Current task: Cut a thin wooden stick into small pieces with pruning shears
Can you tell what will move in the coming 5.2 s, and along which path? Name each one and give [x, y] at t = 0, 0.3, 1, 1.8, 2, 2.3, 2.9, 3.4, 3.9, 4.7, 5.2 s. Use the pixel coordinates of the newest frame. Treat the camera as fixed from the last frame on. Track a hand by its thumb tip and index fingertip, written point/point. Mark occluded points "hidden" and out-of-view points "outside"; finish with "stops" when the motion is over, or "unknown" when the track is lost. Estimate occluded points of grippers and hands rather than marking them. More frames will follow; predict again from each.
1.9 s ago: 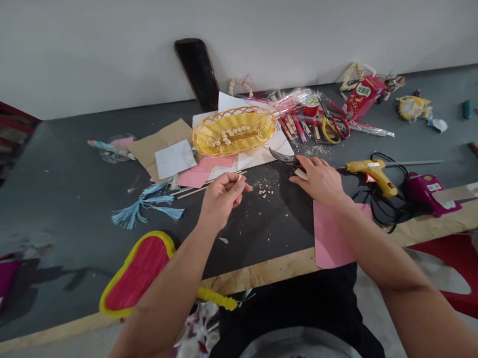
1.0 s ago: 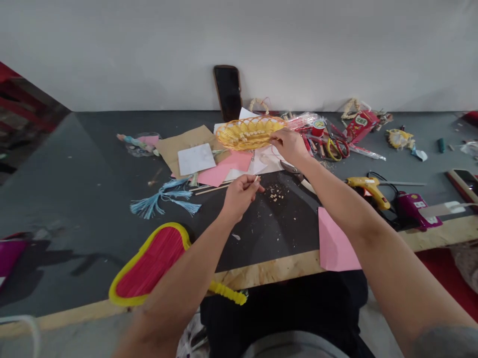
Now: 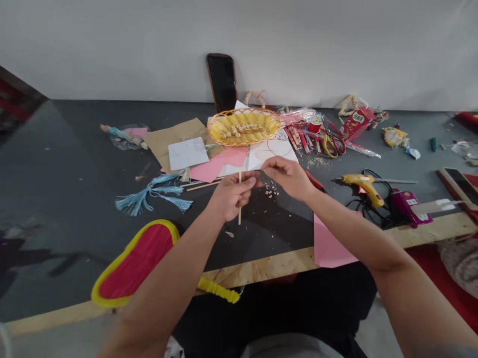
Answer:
pruning shears with red and white handles: [311, 178] [311, 178] [311, 178] [311, 178] [311, 178] [311, 178] [303, 170] [302, 169] [315, 159] [285, 182] [285, 185]
thin wooden stick: [240, 198] [251, 203] [250, 202] [244, 198] [239, 196] [239, 193] [243, 186] [242, 188] [248, 174] [253, 185] [253, 187]
left hand: [264, 181]/[259, 179] [277, 191]/[266, 193] [277, 196]/[267, 200] [267, 187]/[258, 192] [261, 180]/[253, 182] [256, 176]/[249, 175] [243, 163]/[250, 164] [252, 168]/[254, 168] [258, 172]/[256, 172] [267, 182]/[265, 182] [265, 185]/[262, 186]
right hand: [264, 168]/[260, 169] [271, 189]/[266, 189] [275, 196]/[272, 201] [285, 186]/[273, 185] [284, 192]/[270, 189] [265, 203]/[254, 197] [299, 170]/[291, 168] [303, 174]/[305, 178] [309, 185]/[308, 178] [297, 199]/[285, 189] [296, 200]/[283, 191]

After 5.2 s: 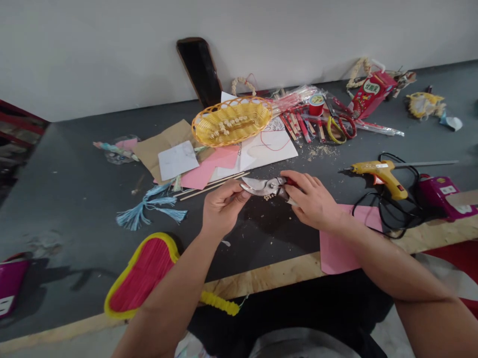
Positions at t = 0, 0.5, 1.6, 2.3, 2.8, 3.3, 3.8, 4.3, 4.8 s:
left hand: [253, 192]/[251, 192] [252, 191]/[252, 196] [252, 191]/[256, 194] [255, 193]/[257, 199] [258, 194]/[262, 203] [256, 194]/[258, 208] [262, 194]/[260, 204] [259, 192]/[258, 195] [260, 197]/[260, 201]
right hand: [296, 200]/[280, 192] [294, 197]/[282, 192] [294, 198]/[283, 188] [289, 200]/[282, 192] [298, 203]/[280, 178] [296, 204]/[279, 175] [298, 204]/[278, 180] [296, 199]/[285, 192] [295, 201]/[282, 190]

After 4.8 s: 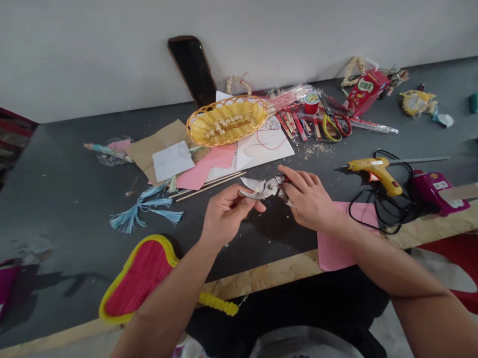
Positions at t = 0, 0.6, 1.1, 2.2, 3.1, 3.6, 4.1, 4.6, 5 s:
right hand: [292, 200]/[279, 189] [291, 198]/[275, 173] [290, 197]/[280, 189] [292, 200]/[282, 196] [292, 201]/[281, 199] [294, 200]/[281, 196] [292, 200]/[281, 198] [292, 200]/[279, 195] [289, 199]/[278, 192]

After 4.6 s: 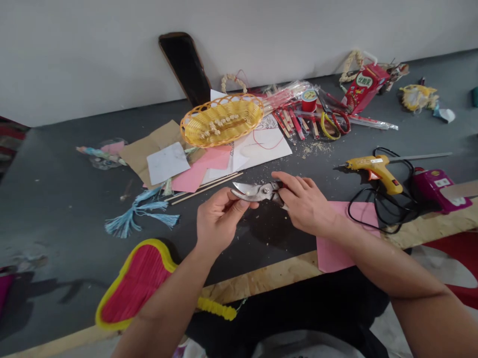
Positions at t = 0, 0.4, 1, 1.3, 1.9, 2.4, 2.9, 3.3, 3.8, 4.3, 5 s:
pruning shears with red and white handles: [272, 191] [273, 192] [274, 193] [275, 186] [290, 168] [292, 172] stops
thin wooden stick: [237, 201] [238, 205] [241, 203] [238, 197] [242, 193] [245, 198] [245, 197] [240, 192] [244, 207] [247, 206] [244, 204]
yellow hot glue gun: [375, 168] [375, 168] [375, 168] [375, 168] [375, 168] [374, 171] [371, 155] [375, 159] stops
left hand: [251, 197]/[251, 202] [255, 201]/[256, 208] [254, 199]/[256, 204] [250, 194]/[251, 199] [248, 192]/[248, 196] [253, 195]/[252, 197] [252, 195]/[252, 197] [248, 191]/[248, 191] [261, 203]/[263, 203] [260, 204]/[263, 204] [256, 199]/[253, 203]
right hand: [290, 201]/[277, 196] [287, 200]/[275, 193] [286, 201]/[280, 201] [284, 195]/[280, 193] [286, 185]/[290, 176] [353, 169]/[343, 166] [353, 169]/[349, 165] [325, 170]/[319, 173] [268, 200]/[262, 205] [269, 202]/[265, 205] [269, 195]/[268, 198]

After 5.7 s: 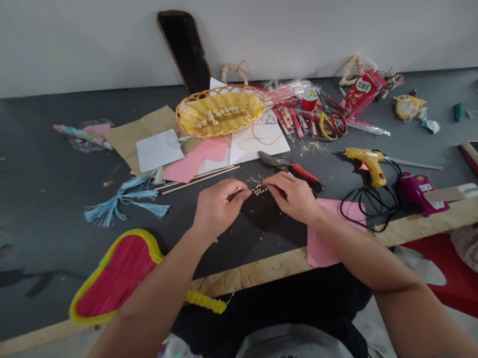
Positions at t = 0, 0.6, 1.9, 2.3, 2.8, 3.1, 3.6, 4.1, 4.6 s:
pruning shears with red and white handles: [288, 169] [289, 167] [273, 173] [268, 178] stops
thin wooden stick: [235, 195] [230, 179] [229, 180] [230, 186] [231, 187] [232, 188] [231, 188] [232, 191] [233, 191]
left hand: [248, 190]/[247, 193] [235, 177]/[243, 170] [237, 178]/[239, 178] [243, 183]/[245, 185] [246, 183]/[248, 186] [245, 184]/[247, 187] [245, 184]/[248, 189] [246, 187]/[249, 193] [250, 187]/[248, 189]
right hand: [272, 185]/[262, 185] [283, 180]/[290, 175] [285, 191]/[273, 179] [278, 193]/[269, 184] [277, 193]/[268, 185] [277, 195]/[270, 188] [278, 197]/[269, 187] [269, 197]/[271, 191] [278, 193]/[270, 187]

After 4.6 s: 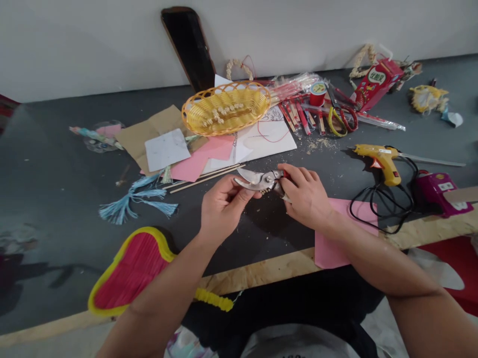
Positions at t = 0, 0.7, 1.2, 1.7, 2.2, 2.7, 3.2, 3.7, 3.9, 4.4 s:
thin wooden stick: [239, 191] [234, 202] [236, 191] [236, 196] [238, 193] [236, 200] [236, 200] [237, 194] [236, 201] [237, 202]
left hand: [256, 186]/[253, 188] [256, 189]/[253, 194] [252, 186]/[251, 191] [256, 189]/[254, 195] [256, 188]/[254, 192] [258, 192]/[256, 194] [257, 191]/[257, 193] [254, 188]/[254, 194] [257, 193]/[256, 196] [259, 195]/[255, 198]
right hand: [285, 192]/[276, 186] [284, 197]/[278, 193] [285, 194]/[278, 187] [285, 196]/[278, 190] [285, 193]/[278, 187] [285, 195]/[277, 189] [285, 193]/[275, 171] [286, 191]/[274, 165] [288, 195]/[273, 167] [289, 197]/[272, 175]

